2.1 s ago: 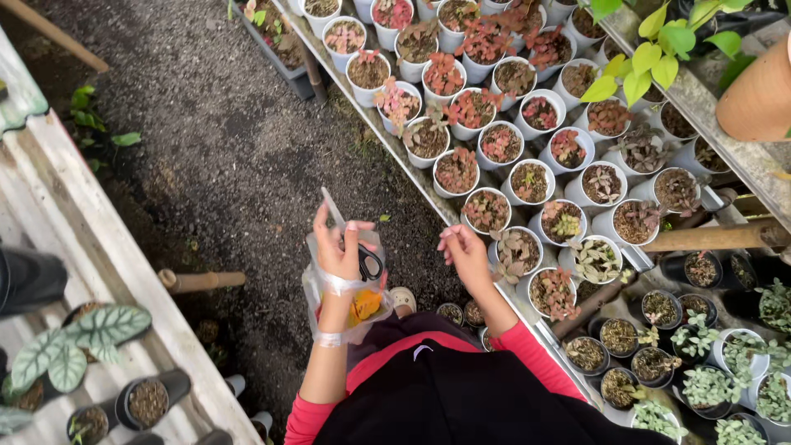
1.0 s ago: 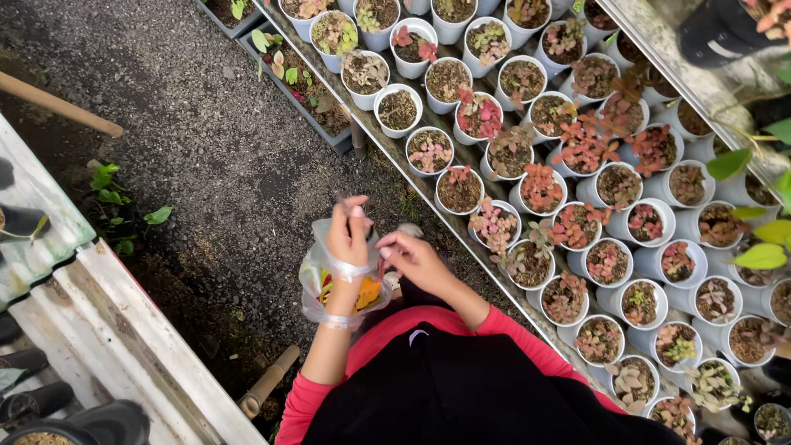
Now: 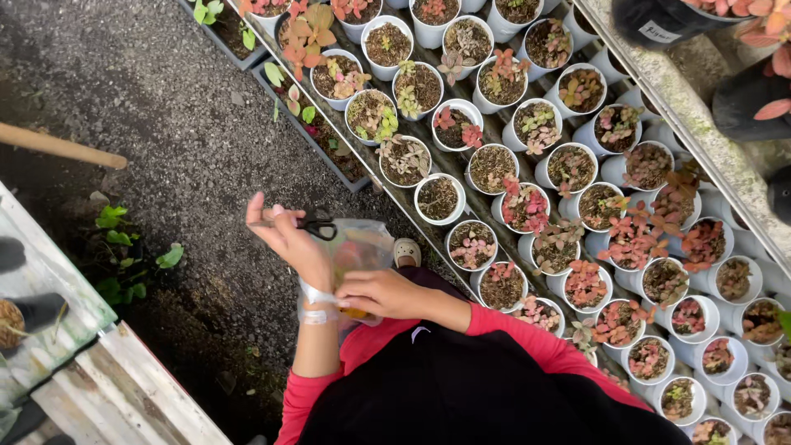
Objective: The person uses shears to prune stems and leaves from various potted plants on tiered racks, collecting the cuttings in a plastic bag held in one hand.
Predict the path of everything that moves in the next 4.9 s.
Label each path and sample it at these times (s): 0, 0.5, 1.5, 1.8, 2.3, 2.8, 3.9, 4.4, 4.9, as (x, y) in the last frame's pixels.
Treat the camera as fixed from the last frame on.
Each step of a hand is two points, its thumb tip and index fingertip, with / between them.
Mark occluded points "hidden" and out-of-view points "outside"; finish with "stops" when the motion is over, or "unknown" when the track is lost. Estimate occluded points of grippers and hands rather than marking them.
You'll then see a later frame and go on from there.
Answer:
black-handled scissors: (300, 224) (239, 174) (206, 157) (200, 139) (220, 92) (240, 72) (235, 69) (268, 61) (294, 53)
clear plastic bag with cuttings: (352, 269) (270, 234) (178, 212) (173, 200) (251, 128) (270, 91) (273, 89) (283, 85) (288, 91)
left hand: (274, 208)/(258, 196) (196, 156)/(201, 139) (188, 126)/(192, 108) (205, 126)/(221, 128) (234, 83)/(244, 77) (254, 64)/(263, 65) (248, 62)/(256, 60) (282, 54)/(290, 52) (307, 55)/(317, 50)
right hand: (343, 304)/(339, 304) (257, 262)/(249, 263) (241, 183)/(243, 171) (235, 165)/(235, 154) (352, 69)/(354, 58) (358, 19)/(361, 5) (359, 15)/(363, 6) (361, 17)/(365, 17) (364, 25)/(370, 28)

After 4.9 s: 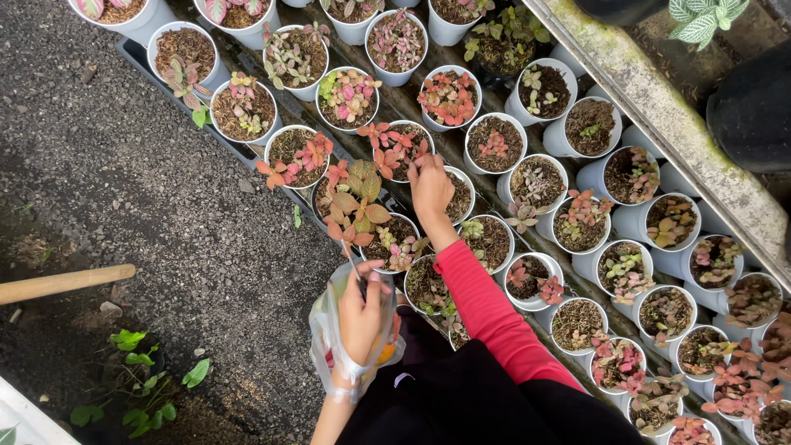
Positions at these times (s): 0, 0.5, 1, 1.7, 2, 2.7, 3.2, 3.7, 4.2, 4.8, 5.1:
black-handled scissors: (356, 272) (372, 275) (371, 277) (349, 275) (319, 273) (274, 289) (157, 306) outside outside outside outside
clear plastic bag with cuttings: (357, 331) (364, 338) (362, 335) (356, 336) (338, 332) (297, 370) (173, 396) outside outside outside outside
left hand: (372, 274)/(382, 263) (385, 278)/(394, 269) (383, 279)/(393, 268) (359, 270)/(370, 258) (336, 267)/(343, 255) (292, 287)/(302, 276) (165, 301)/(181, 289) outside outside outside outside
right hand: (410, 166)/(418, 169) (412, 168)/(419, 171) (414, 168)/(421, 171) (404, 227)/(399, 232) (359, 370)/(357, 368) (319, 390)/(324, 392) (178, 340)/(172, 335) (29, 353)/(29, 353) outside outside outside

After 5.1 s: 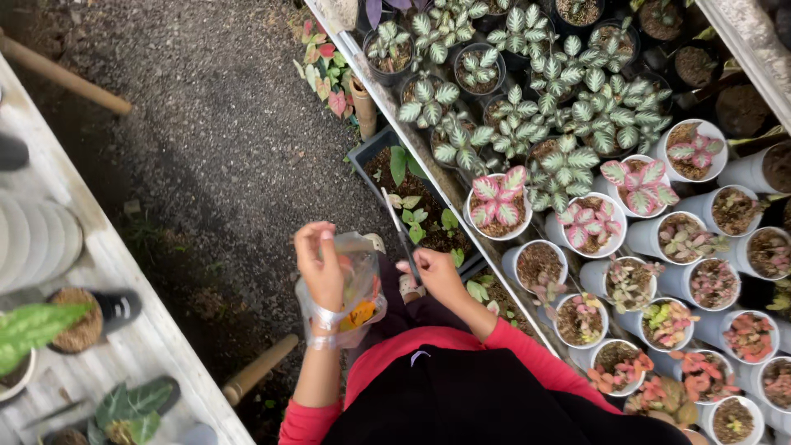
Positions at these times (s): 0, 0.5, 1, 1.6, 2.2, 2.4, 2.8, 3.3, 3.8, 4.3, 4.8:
black-handled scissors: (402, 235) (422, 149) (445, 141) (453, 135) (447, 133) (446, 130) (445, 132) (444, 136) (460, 170) (447, 198) (442, 185)
clear plastic bag with cuttings: (344, 292) (334, 191) (392, 178) (390, 177) (392, 180) (391, 180) (394, 183) (393, 176) (386, 196) (403, 196) (392, 196)
left hand: (323, 234)/(322, 229) (369, 148)/(375, 144) (416, 139)/(414, 134) (419, 129)/(419, 133) (416, 133)/(417, 136) (417, 134)/(419, 136) (417, 135)/(419, 139) (416, 130)/(416, 135) (421, 163)/(428, 161) (437, 161)/(438, 165) (434, 160)/(434, 166)
right hand: (397, 263)/(413, 277) (414, 168)/(423, 186) (448, 153)/(458, 166) (447, 142)/(460, 161) (447, 143)/(462, 159) (445, 140)/(458, 155) (446, 144)/(458, 154) (449, 148)/(460, 157) (458, 185)/(457, 202) (442, 211)/(443, 228) (436, 195)/(436, 212)

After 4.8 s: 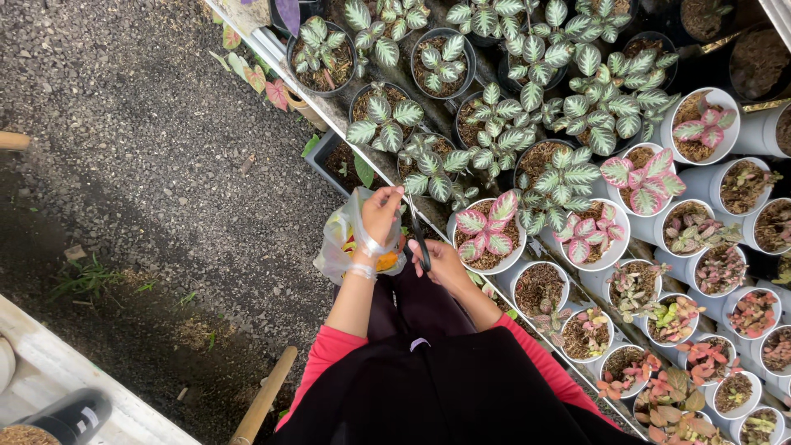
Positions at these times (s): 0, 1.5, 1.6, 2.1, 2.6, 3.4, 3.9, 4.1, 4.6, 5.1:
black-handled scissors: (415, 226) (393, 204) (373, 210) (344, 230) (341, 227) (348, 222) (328, 227) (326, 226) (263, 220) (251, 207)
clear plastic bag with cuttings: (358, 241) (339, 270) (336, 279) (317, 290) (315, 299) (317, 295) (302, 302) (294, 300) (276, 299) (261, 288)
left hand: (400, 188)/(402, 192) (349, 199)/(353, 197) (352, 201)/(355, 199) (342, 201)/(348, 202) (338, 211)/(345, 210) (341, 216)/(331, 197) (325, 222)/(314, 203) (315, 220)/(305, 204) (243, 212)/(240, 201) (232, 200)/(226, 189)
right hand: (410, 242)/(414, 260) (375, 245)/(375, 250) (379, 246)/(381, 252) (365, 252)/(370, 230) (344, 234)/(339, 214) (349, 234)/(343, 225) (332, 228)/(322, 216) (320, 235)/(314, 225) (285, 323)/(275, 322) (283, 305)/(282, 302)

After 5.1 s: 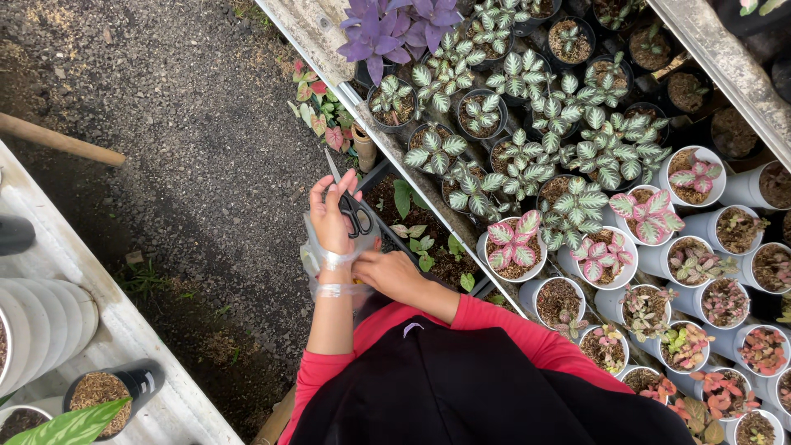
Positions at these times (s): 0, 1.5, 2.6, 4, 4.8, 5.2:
black-handled scissors: (345, 194) (392, 127) (425, 120) (421, 122) (374, 136) (377, 141)
clear plastic bag with cuttings: (341, 257) (309, 150) (328, 130) (339, 152) stops
left hand: (333, 187)/(329, 179) (335, 97)/(335, 88) (376, 108)/(375, 108) (391, 140)/(381, 131) (375, 114)/(374, 116) (375, 112)/(374, 115)
right hand: (357, 272)/(354, 272) (370, 143)/(373, 146) (407, 121)/(403, 125) (404, 126)/(399, 132) (366, 149)/(367, 161) (373, 154)/(374, 168)

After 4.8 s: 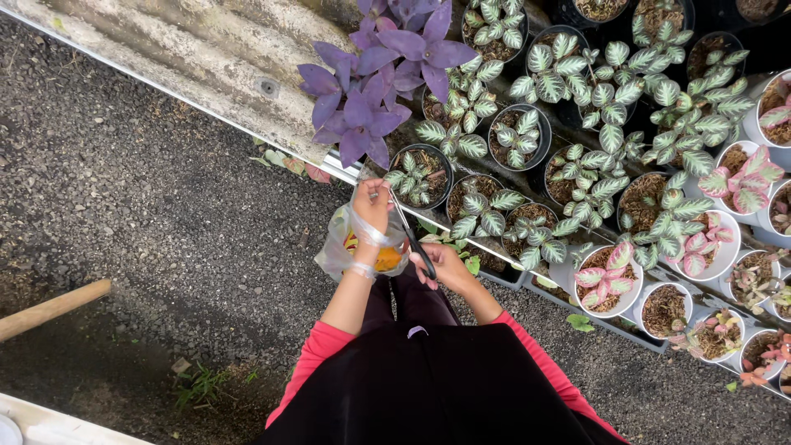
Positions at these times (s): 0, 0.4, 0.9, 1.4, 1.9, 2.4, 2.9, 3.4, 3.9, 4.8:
black-handled scissors: (409, 232) (412, 233) (407, 216) (409, 223) (456, 206) (489, 190) (479, 171) (463, 163) (458, 163) (440, 163)
clear plastic bag with cuttings: (361, 245) (363, 245) (365, 245) (365, 248) (373, 247) (384, 233) (380, 234) (375, 234) (372, 234) (370, 246)
left hand: (385, 185)/(383, 184) (385, 182)/(382, 184) (384, 182)/(383, 184) (375, 191)/(374, 193) (389, 185)/(406, 183) (432, 171)/(423, 162) (415, 163)/(414, 162) (413, 166)/(411, 158) (413, 165)/(411, 157) (392, 182)/(396, 180)
right hand: (408, 255)/(416, 269) (416, 252)/(424, 269) (408, 229)/(414, 248) (409, 246)/(418, 258) (458, 231)/(471, 240) (509, 214)/(521, 198) (504, 189)/(504, 170) (492, 175)/(492, 160) (483, 173)/(480, 158) (460, 198)/(461, 201)

